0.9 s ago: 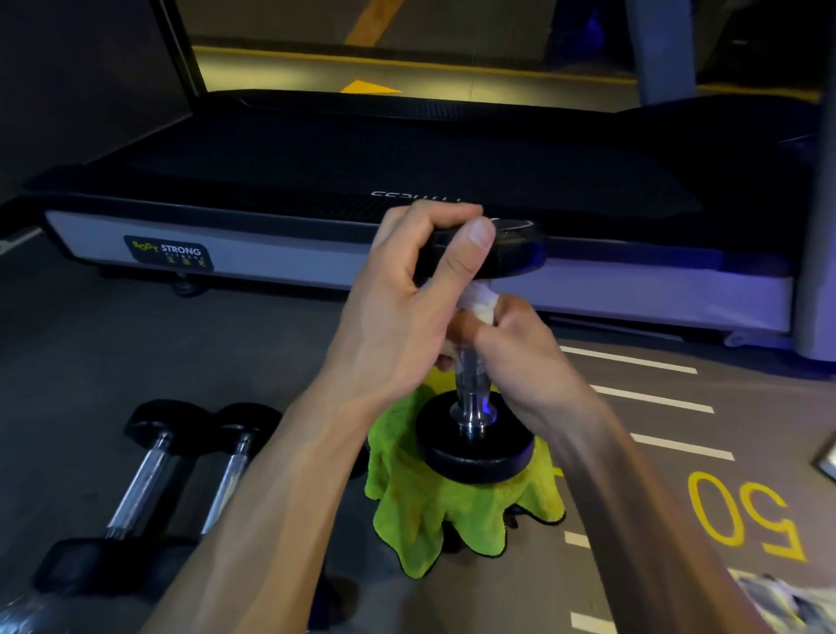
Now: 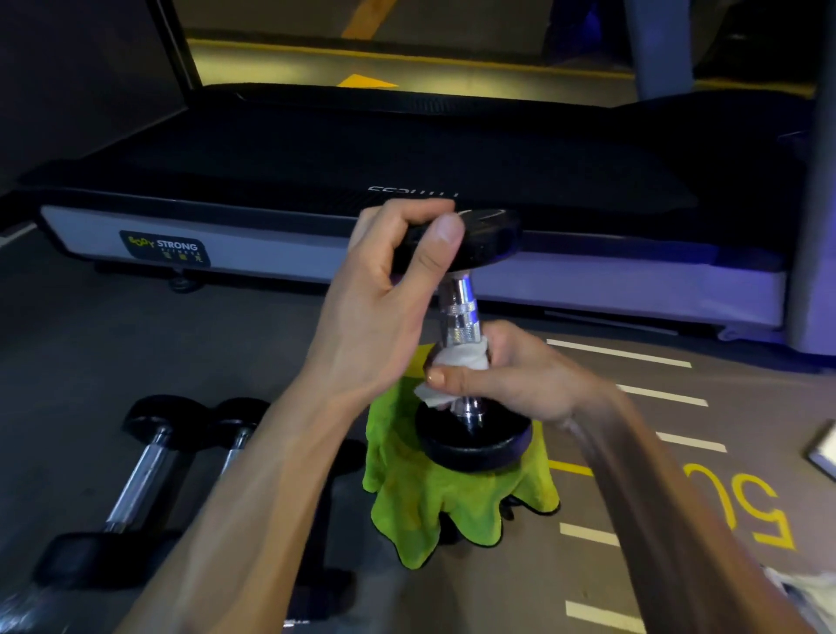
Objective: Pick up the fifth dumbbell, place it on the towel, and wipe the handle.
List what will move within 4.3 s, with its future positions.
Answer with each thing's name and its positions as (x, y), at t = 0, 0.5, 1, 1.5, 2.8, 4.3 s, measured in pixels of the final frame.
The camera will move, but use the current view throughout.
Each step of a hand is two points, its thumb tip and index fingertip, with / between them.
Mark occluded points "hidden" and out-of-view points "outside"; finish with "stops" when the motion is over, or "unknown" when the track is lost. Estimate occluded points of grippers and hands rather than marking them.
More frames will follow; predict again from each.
black dumbbell with chrome handle: (461, 333) (456, 346) (466, 368) (463, 382) (467, 390) (478, 390)
white wet wipe: (456, 365) (482, 404) (467, 408) (479, 418) (499, 425) (490, 489)
left hand: (451, 216)/(460, 207) (461, 232)/(463, 213) (490, 256)/(488, 229) (487, 261)/(480, 234) (474, 273)/(477, 242) (491, 275)/(491, 241)
right hand: (426, 383)/(439, 391) (464, 416)/(459, 407) (433, 428)/(429, 415) (443, 410)/(449, 408) (474, 421)/(464, 434) (494, 499)/(454, 481)

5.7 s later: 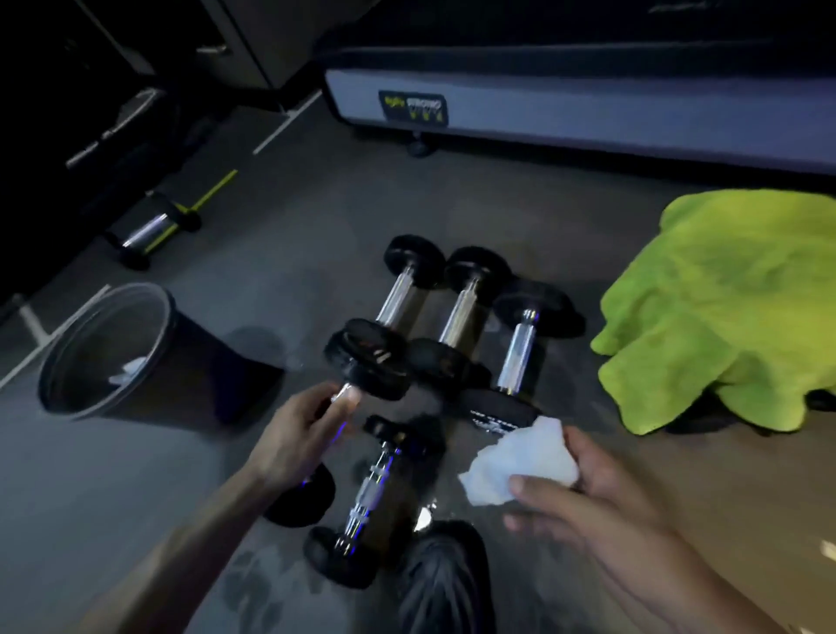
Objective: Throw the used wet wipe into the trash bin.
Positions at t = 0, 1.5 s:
black dumbbell with chrome handle: (334, 425) (335, 479)
white wet wipe: (520, 461) (339, 398)
left hand: (355, 391)/(341, 425) (327, 396)/(351, 419)
right hand: (500, 526)/(507, 449) (347, 408)/(350, 403)

